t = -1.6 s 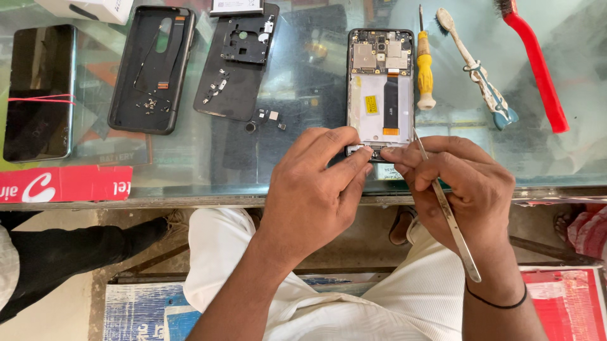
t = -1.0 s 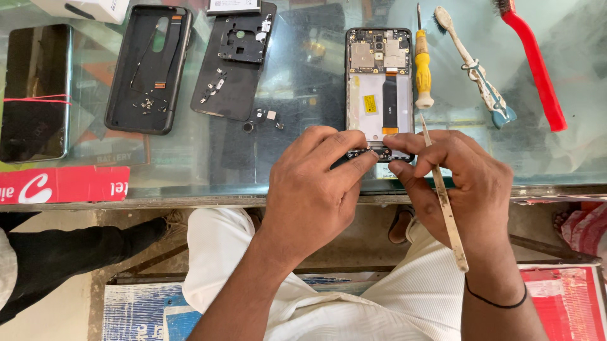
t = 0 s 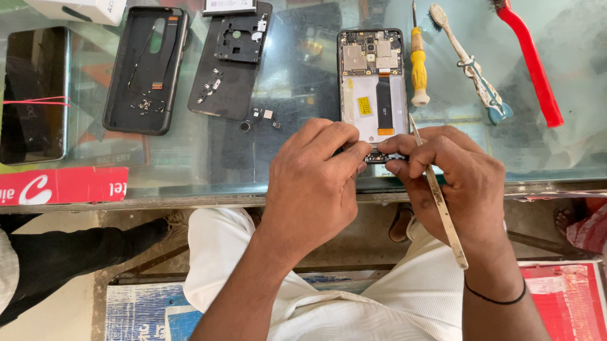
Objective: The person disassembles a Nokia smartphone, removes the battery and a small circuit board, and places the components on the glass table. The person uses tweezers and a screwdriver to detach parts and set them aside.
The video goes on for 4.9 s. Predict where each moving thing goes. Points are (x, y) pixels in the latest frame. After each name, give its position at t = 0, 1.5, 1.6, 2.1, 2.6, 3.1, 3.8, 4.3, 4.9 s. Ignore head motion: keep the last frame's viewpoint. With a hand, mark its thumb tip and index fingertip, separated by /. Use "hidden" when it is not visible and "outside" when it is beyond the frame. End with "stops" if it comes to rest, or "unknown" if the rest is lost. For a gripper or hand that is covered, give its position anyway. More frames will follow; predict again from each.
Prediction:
metal tweezers: (437, 193) (469, 176) (471, 173) (466, 176) (435, 190) (445, 190) stops
small circuit board: (372, 155) (386, 124) (387, 123) (384, 128) (370, 150) (362, 148) (369, 149) (372, 148) (352, 114)
left hand: (353, 166)/(365, 149) (367, 137)/(377, 117) (366, 136)/(380, 115) (370, 144)/(375, 125) (355, 165)/(363, 141) (355, 164)/(356, 138) (352, 153)/(355, 150) (342, 160)/(343, 152) (338, 115)/(335, 112)
right hand: (392, 159)/(417, 167) (412, 122)/(450, 146) (414, 121)/(454, 145) (407, 132)/(445, 149) (393, 156)/(422, 167) (394, 157)/(429, 167) (400, 154)/(430, 165) (401, 156)/(426, 167) (399, 156)/(427, 170)

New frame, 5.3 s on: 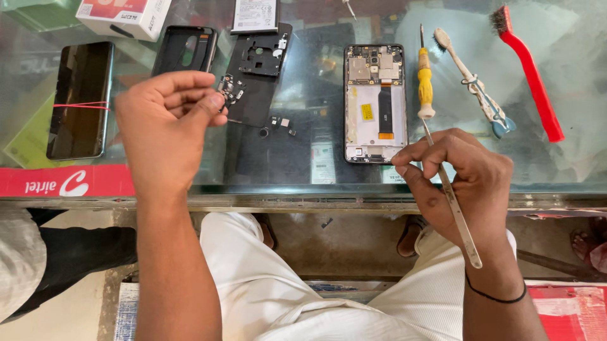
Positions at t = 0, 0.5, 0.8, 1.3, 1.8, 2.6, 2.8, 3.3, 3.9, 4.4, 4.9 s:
opened Nokia smartphone: (376, 102) (376, 102) (376, 102) (376, 102) (376, 102) (376, 102) (376, 102) (376, 102) (376, 102) (384, 110) (413, 88)
metal tweezers: (450, 194) (454, 189) (454, 188) (505, 263) (538, 263) (574, 263) (581, 263) (491, 179) (497, 151) (463, 173) (495, 195)
small circuit board: (226, 90) (272, 89) (267, 93) stops
left hand: (219, 91)/(214, 75) (265, 87)/(262, 81) (260, 92)/(254, 93) (294, 125)/(272, 144) (285, 121)/(265, 157) (317, 143)/(306, 136) (351, 173)/(353, 148) (352, 172)/(348, 154) (351, 175)/(347, 156) (355, 189)/(328, 132) (347, 154)/(325, 107)
right hand: (408, 164)/(430, 177) (406, 154)/(432, 173) (409, 154)/(433, 169) (467, 223)/(491, 233) (514, 305)/(500, 317) (566, 272)/(558, 275) (575, 236)/(570, 236) (460, 149)/(468, 147) (519, 143)/(466, 132) (421, 132)/(426, 124) (463, 134)/(467, 108)

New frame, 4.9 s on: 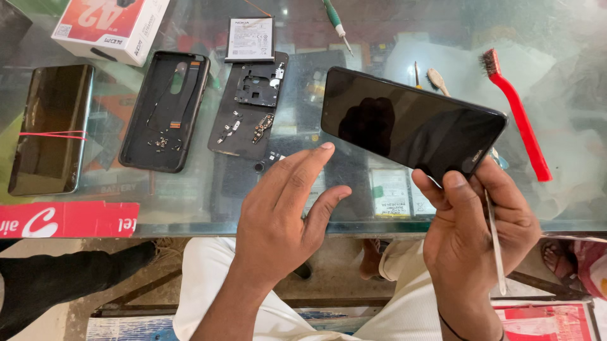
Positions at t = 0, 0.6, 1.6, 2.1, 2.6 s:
opened Nokia smartphone: (410, 125) (411, 128) (371, 137) (369, 126) (395, 133)
metal tweezers: (495, 237) (494, 239) (456, 234) (471, 232) (470, 225)
left hand: (347, 192)/(327, 146) (343, 184)/(325, 146) (358, 165)/(358, 127) (352, 179)/(346, 125) (360, 189)/(360, 135)
right hand: (461, 174)/(464, 148) (464, 182)/(467, 154) (423, 193)/(429, 182) (418, 209)/(439, 175) (400, 193)/(408, 166)

